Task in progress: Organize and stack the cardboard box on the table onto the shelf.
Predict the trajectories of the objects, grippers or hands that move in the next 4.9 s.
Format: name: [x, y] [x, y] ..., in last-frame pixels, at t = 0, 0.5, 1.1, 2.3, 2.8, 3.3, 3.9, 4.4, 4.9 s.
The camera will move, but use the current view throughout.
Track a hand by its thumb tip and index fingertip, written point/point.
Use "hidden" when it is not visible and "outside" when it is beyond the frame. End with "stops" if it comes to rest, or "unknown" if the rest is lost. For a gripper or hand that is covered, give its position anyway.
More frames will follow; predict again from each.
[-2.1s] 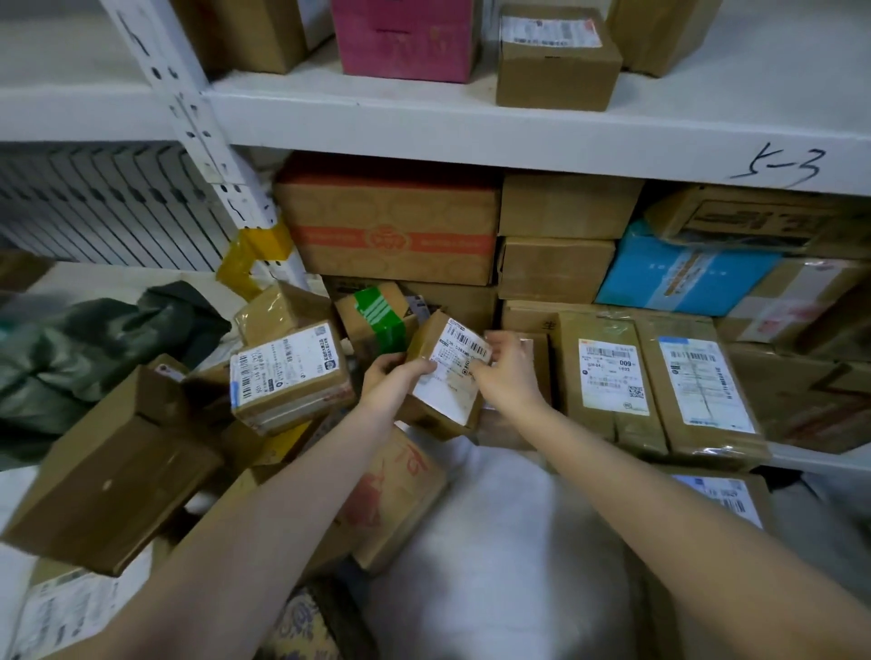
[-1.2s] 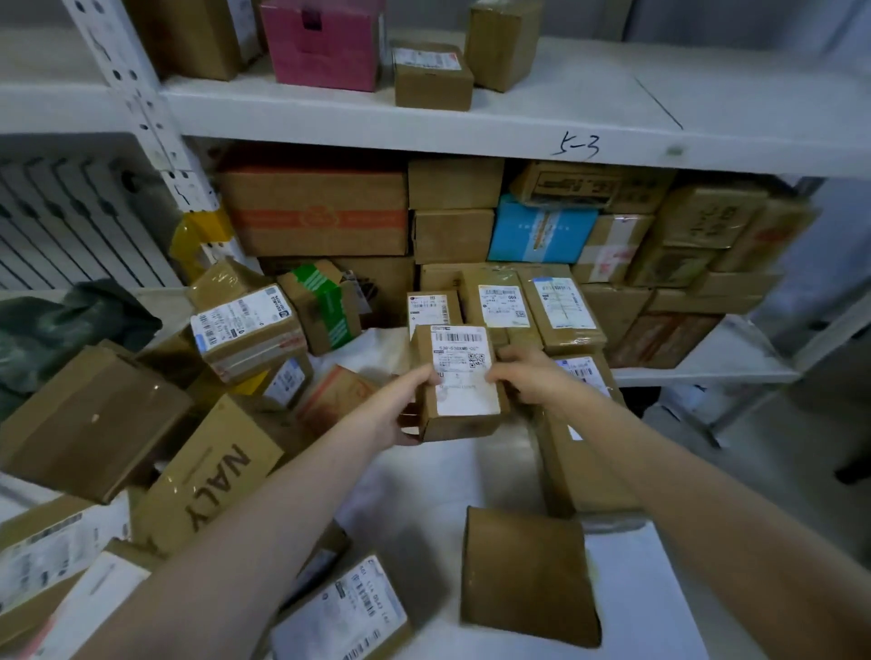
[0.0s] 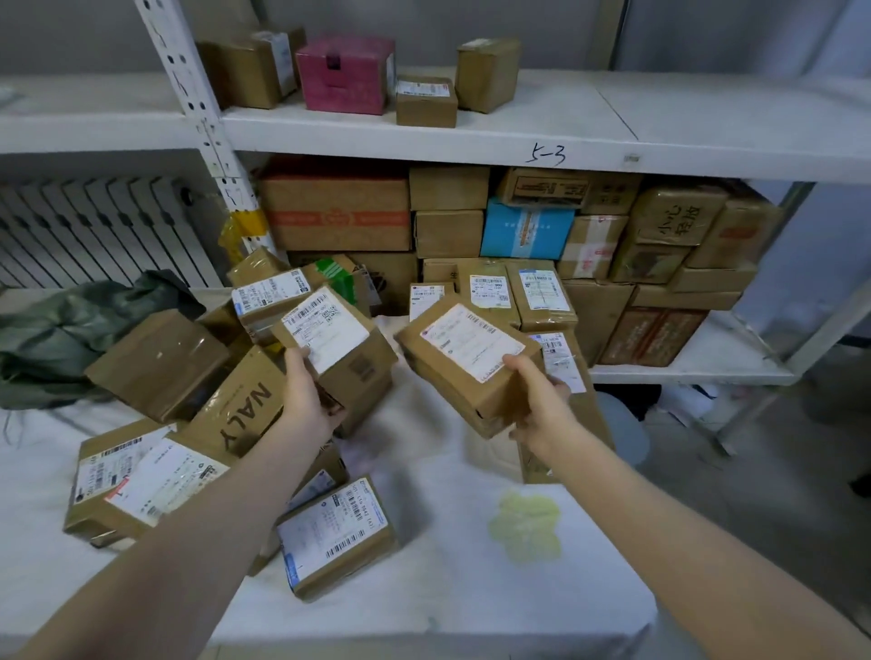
small cardboard box with QR-code label: [335, 351] [386, 368] [410, 385] [425, 371] stops
brown cardboard box with white label: [470, 362] [477, 388] [479, 396] [487, 389] stops
cardboard box with red print and red-edged label: [343, 362] [343, 362] [343, 362] [343, 362] [354, 361] [347, 359] [373, 316] [405, 336] [459, 455]
left hand: [316, 344]/[327, 356] [371, 367]/[380, 375] [392, 373]/[390, 385] [406, 364]/[407, 378] [385, 371]/[365, 359] [377, 363]/[325, 327] [382, 321]/[340, 292] [372, 327]/[399, 339] [449, 447]/[442, 428]
right hand: [496, 362]/[529, 376] [472, 392]/[476, 410] [482, 410]/[476, 409] [453, 437]/[453, 375] [445, 408]/[435, 378] [423, 400]/[411, 389] [415, 376]/[411, 369] [434, 348]/[421, 357] [462, 461]/[455, 454]

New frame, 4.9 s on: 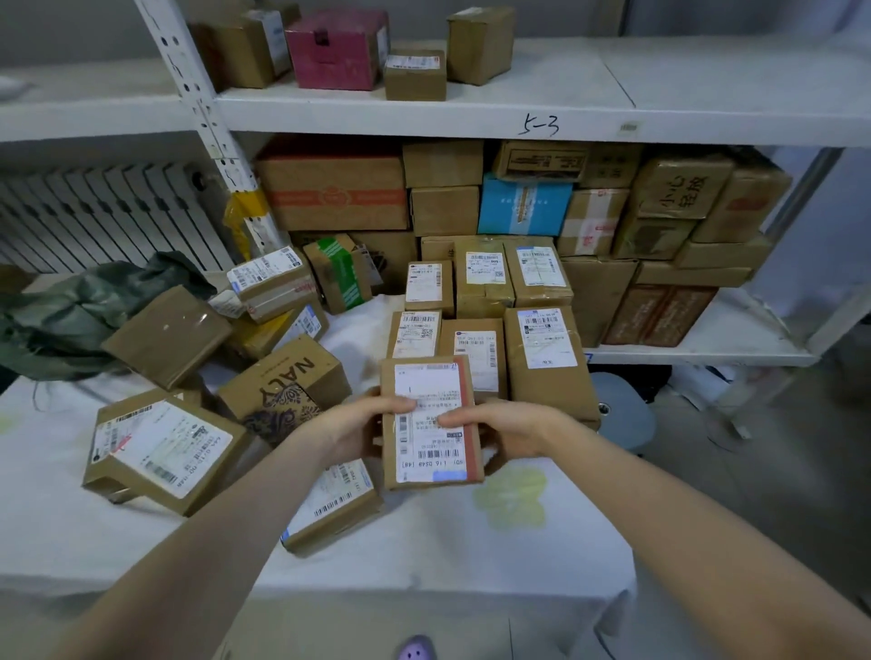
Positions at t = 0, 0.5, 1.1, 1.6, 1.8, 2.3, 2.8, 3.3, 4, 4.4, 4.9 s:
cardboard box with red print and red-edged label: [430, 422] [472, 542] [527, 503] [573, 502] [577, 504] [567, 497] [577, 494] stops
small cardboard box with blue-edged label: [331, 502] [331, 502] [331, 502] [331, 502] [331, 502] [329, 496] [443, 482] [439, 455] [378, 432] [398, 409] [407, 408]
left hand: [421, 415]/[423, 399] [451, 530]/[442, 457] [499, 531]/[509, 525] [552, 508]/[536, 499] [515, 497]/[506, 486] [356, 516]/[337, 436] [468, 474]/[420, 435] [430, 450]/[437, 459] [360, 440]/[355, 449] [370, 442]/[382, 420] [351, 392]/[363, 371]
right hand: [435, 429]/[434, 424] [477, 531]/[443, 466] [499, 457]/[498, 429] [570, 468]/[548, 478] [554, 466]/[556, 478] [533, 484]/[536, 448] [437, 442]/[470, 425] [449, 427]/[462, 408] [377, 423]/[391, 421] [387, 423]/[400, 402] [386, 418]/[377, 405]

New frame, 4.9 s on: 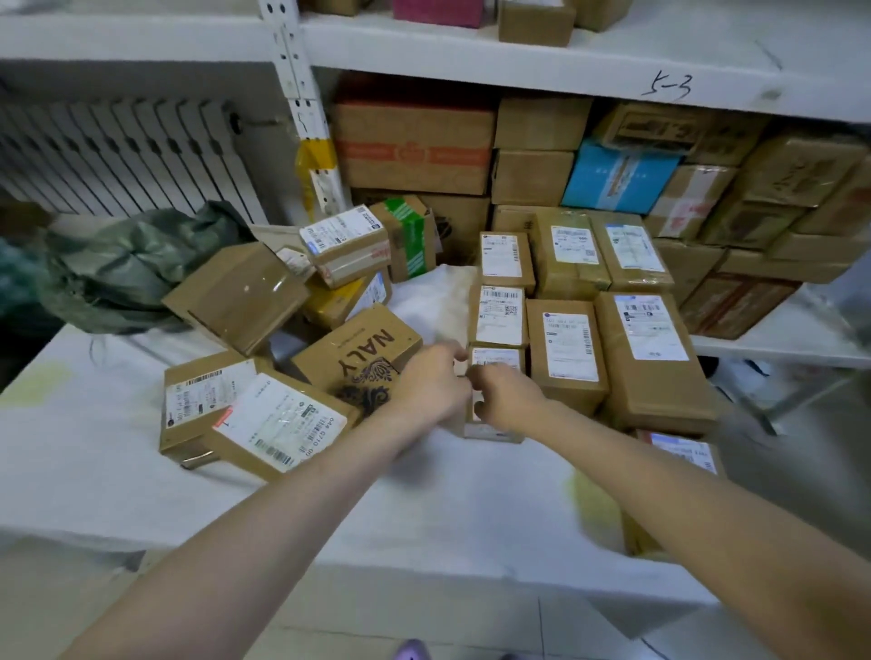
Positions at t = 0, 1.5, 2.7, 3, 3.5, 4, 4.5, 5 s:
cardboard box with blue floral pattern: [388, 408] [504, 526] [565, 486] [562, 477] [568, 466] [579, 469] stops
cardboard box with purple-print tape and red-corner label: [282, 429] [341, 471] [356, 453] stops
NALY cardboard box: [358, 351] [358, 351] [358, 351] [358, 351] [358, 351] [358, 351] [361, 361] [378, 359]
left hand: [459, 374]/[467, 351] [388, 485]/[367, 421] [555, 501]/[554, 477] [561, 497]/[544, 475] [547, 448]/[532, 442] [491, 414]/[473, 393] [421, 380]/[410, 351] [379, 392]/[345, 322]
right hand: [483, 402]/[468, 386] [510, 452]/[503, 427] [604, 392]/[596, 377] [626, 389]/[657, 353] [623, 401]/[653, 370] [614, 411]/[637, 367] [530, 398]/[521, 379] [411, 343]/[425, 340]

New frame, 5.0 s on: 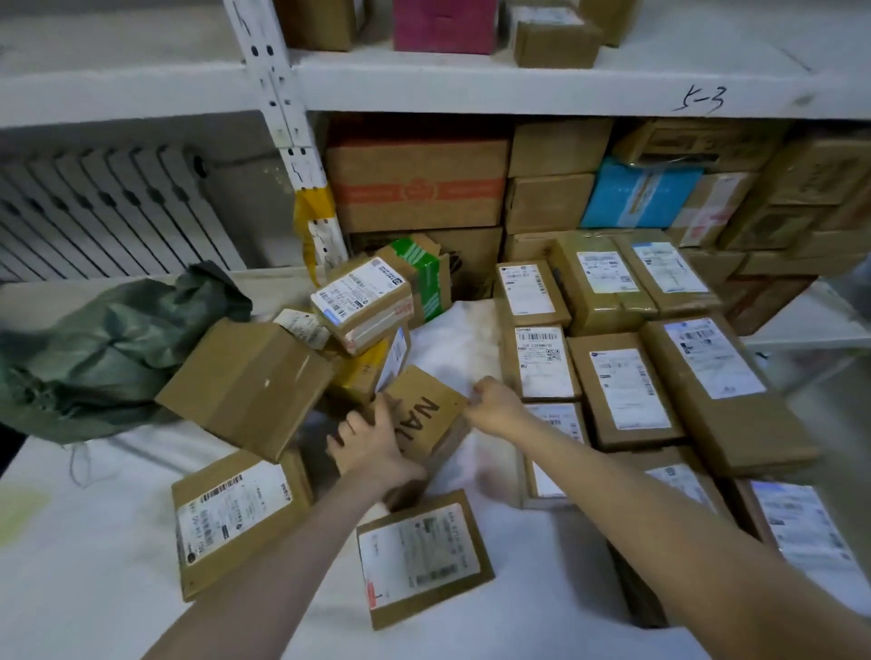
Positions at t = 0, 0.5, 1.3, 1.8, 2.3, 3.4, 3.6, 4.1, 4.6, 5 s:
NALY cardboard box: [415, 426] [436, 395] [484, 328] [459, 406] [425, 426] stops
labelled cardboard box with white and red tape: [363, 302] [363, 302] [363, 302] [365, 292] [324, 281] [307, 308] stops
small cardboard box with green tape: [418, 276] [418, 276] [418, 276] [418, 276] [412, 273] [445, 278] [462, 282] [466, 273] [469, 303] [461, 295]
left hand: [431, 472]/[378, 392] [432, 390]/[409, 371] [471, 326]/[452, 324] [396, 322]/[354, 262] [345, 301]/[298, 247] [439, 262]/[440, 277] [475, 277]/[421, 257] [459, 274]/[448, 280] [455, 292]/[456, 307] [419, 264]/[409, 246]
right hand: [457, 410]/[468, 401] [493, 348]/[490, 338] [497, 319]/[485, 319] [472, 392]/[476, 397] [387, 268]/[435, 239] [471, 295]/[482, 256] [482, 262]/[497, 262] [484, 261]/[486, 256] [504, 300]/[498, 284] [448, 300]/[450, 284]

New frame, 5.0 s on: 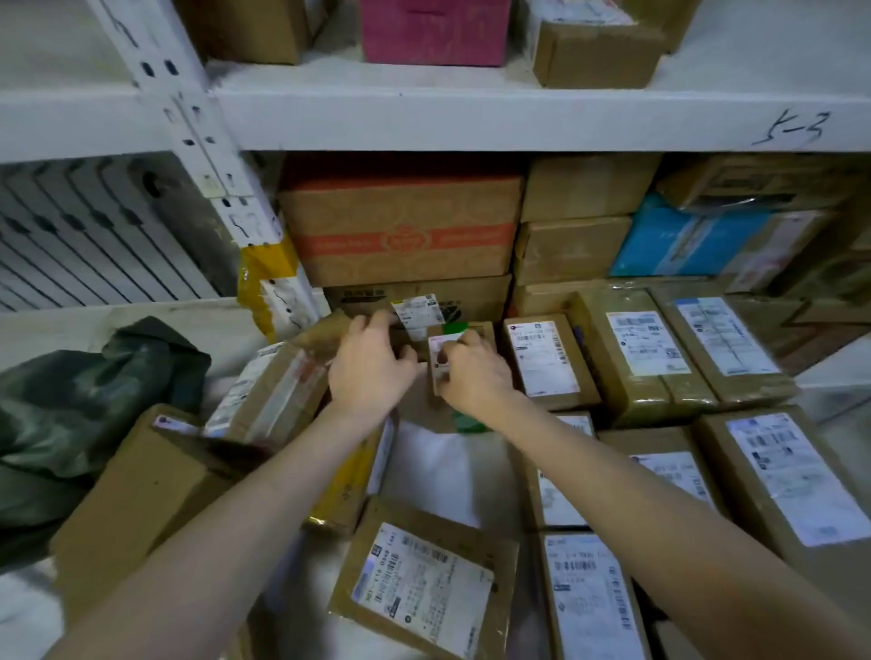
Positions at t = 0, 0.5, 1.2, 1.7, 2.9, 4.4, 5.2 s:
NALY cardboard box: [426, 585] [426, 585] [426, 585] [426, 585] [464, 536] [489, 505] [489, 505]
labelled cardboard box with white and red tape: [265, 396] [282, 399] [266, 415] [280, 404] stops
small cardboard box with green tape: [460, 370] [455, 378] [455, 378] [455, 378] [455, 378] [508, 350] [505, 354]
small taped cardboard box with bold-print label: [324, 340] [319, 341] [374, 320] [425, 413] outside [407, 523] [453, 523]
left hand: [404, 344]/[390, 316] [307, 388]/[270, 344] [305, 384]/[281, 369] [367, 355]/[351, 369] [313, 598]/[307, 578] [408, 478]/[402, 472] [449, 474]/[437, 467]
right hand: [444, 381]/[445, 355] [357, 365]/[320, 311] [408, 333]/[432, 309] [457, 373]/[451, 375] [418, 560]/[496, 476] [447, 382]/[461, 368] [493, 391]/[478, 385]

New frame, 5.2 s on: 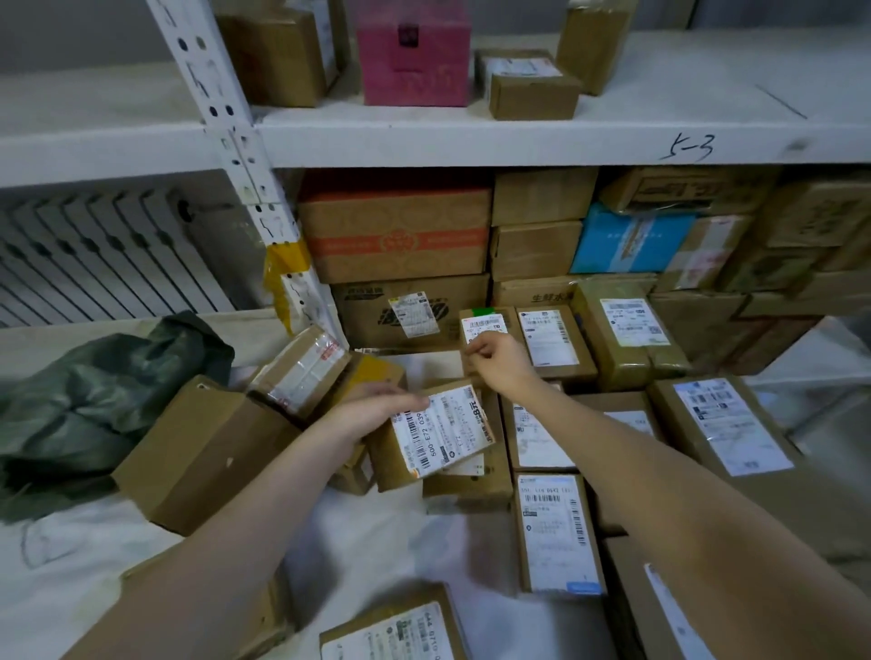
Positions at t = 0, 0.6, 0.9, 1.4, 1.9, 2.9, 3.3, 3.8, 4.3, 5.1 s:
cardboard box with purple-print tape and red-corner label: [395, 630] [395, 630] [395, 630] [396, 646] [351, 588] [335, 605] [335, 605] [335, 605] [335, 605] hidden
small taped cardboard box with bold-print label: [431, 433] [431, 496] [441, 497] [482, 534] [500, 608] outside outside outside outside hidden
left hand: [431, 405]/[423, 405] [421, 462]/[401, 414] [424, 492]/[404, 453] outside/[402, 537] [406, 621]/[306, 567] [462, 619]/[447, 620] outside/[530, 657] outside outside outside
right hand: [474, 359]/[461, 354] [444, 464]/[430, 429] [471, 492]/[460, 479] [502, 538]/[492, 511] [512, 580]/[521, 548] outside/[508, 638] outside/[598, 657] [599, 659]/[575, 631] outside outside

